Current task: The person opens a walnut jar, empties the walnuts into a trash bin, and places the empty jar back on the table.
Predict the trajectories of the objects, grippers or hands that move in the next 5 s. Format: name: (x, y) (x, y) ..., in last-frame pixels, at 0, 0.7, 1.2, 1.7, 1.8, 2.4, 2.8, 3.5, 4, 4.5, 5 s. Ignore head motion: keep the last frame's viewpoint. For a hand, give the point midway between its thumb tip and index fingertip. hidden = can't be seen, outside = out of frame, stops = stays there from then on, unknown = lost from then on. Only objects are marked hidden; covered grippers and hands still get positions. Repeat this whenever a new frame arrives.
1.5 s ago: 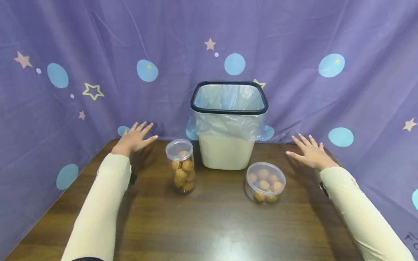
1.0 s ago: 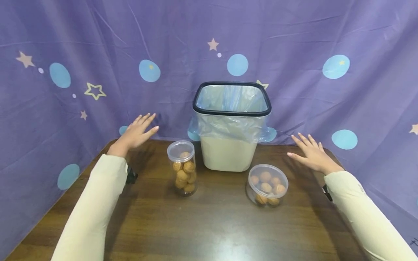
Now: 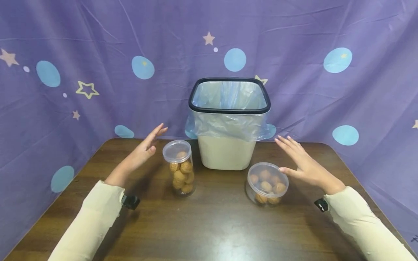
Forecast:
tall clear plastic jar of walnuts: (181, 170) (181, 170) (181, 170) (182, 171) (182, 171) (181, 170) (181, 171) (191, 176) (203, 180) (217, 182) (221, 178)
small round clear plastic jar lid: (177, 151) (177, 151) (177, 151) (177, 151) (177, 152) (177, 151) (178, 152) (193, 152) (211, 154) (229, 154) (239, 152)
left hand: (155, 134) (161, 151) (169, 161) (178, 173) (178, 173) (178, 176) (178, 175) (185, 176) (197, 181) (212, 185) (218, 181)
right hand: (273, 155) (241, 160) (210, 157) (186, 149) (184, 148) (170, 148) (171, 150) (186, 150) (204, 152) (221, 151) (234, 151)

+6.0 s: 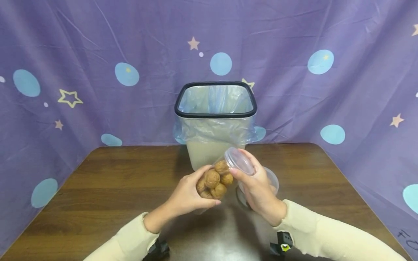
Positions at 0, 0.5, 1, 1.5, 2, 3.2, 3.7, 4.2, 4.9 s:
tall clear plastic jar of walnuts: (217, 181) (218, 184) (217, 185) (217, 185) (216, 188) (216, 191) (209, 183) (209, 181) (214, 181)
left hand: (213, 185) (215, 186) (214, 187) (213, 187) (214, 190) (211, 194) (205, 184) stops
right hand: (229, 159) (233, 161) (235, 163) (236, 164) (236, 165) (233, 167) (234, 162) (231, 167) (232, 167)

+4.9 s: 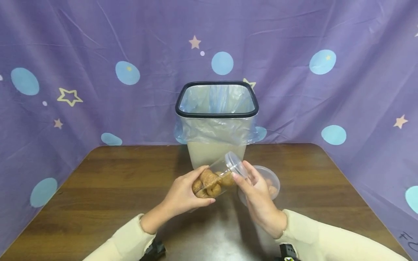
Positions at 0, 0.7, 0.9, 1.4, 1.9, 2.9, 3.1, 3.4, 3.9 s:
tall clear plastic jar of walnuts: (215, 181) (216, 183) (215, 183) (214, 185) (212, 191) (211, 195) stops
small round clear plastic jar lid: (238, 166) (239, 168) (239, 168) (239, 169) (239, 172) (242, 175) stops
left hand: (208, 184) (208, 186) (208, 187) (208, 188) (208, 192) (207, 196) (208, 197) stops

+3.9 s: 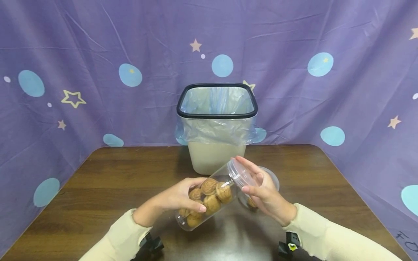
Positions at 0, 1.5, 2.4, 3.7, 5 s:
tall clear plastic jar of walnuts: (211, 196) (206, 185) (208, 184) (208, 189) (198, 188)
small round clear plastic jar lid: (242, 175) (232, 165) (233, 164) (235, 170) (246, 168)
left hand: (207, 198) (203, 185) (204, 185) (203, 190) (192, 188)

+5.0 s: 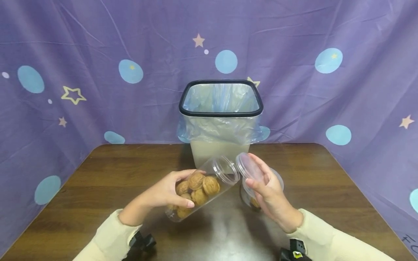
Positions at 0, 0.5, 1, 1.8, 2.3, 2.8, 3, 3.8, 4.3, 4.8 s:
tall clear plastic jar of walnuts: (201, 188) (194, 179) (192, 174) (188, 166) (185, 165) (182, 160) (180, 156) (178, 144) (173, 133) (168, 122)
small round clear plastic jar lid: (250, 169) (248, 176) (241, 187) (225, 202) (222, 208) (221, 211) (221, 210) (220, 213) stops
left hand: (195, 188) (188, 180) (187, 175) (184, 167) (181, 165) (176, 160) (174, 157) (171, 145) (167, 136) (163, 126)
right hand: (242, 166) (239, 173) (234, 186) (218, 200) (215, 207) (215, 210) (215, 208) (214, 211) (212, 215) (212, 214)

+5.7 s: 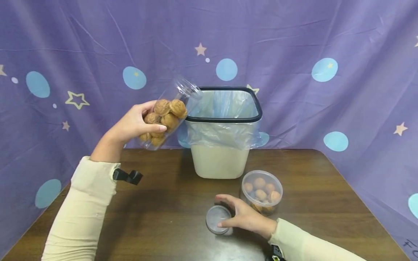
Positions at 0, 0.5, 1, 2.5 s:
tall clear plastic jar of walnuts: (168, 115) (169, 113) (167, 111) (167, 101)
left hand: (163, 117) (163, 116) (162, 113) (163, 104)
right hand: (213, 209) (216, 193) (232, 163) (252, 104)

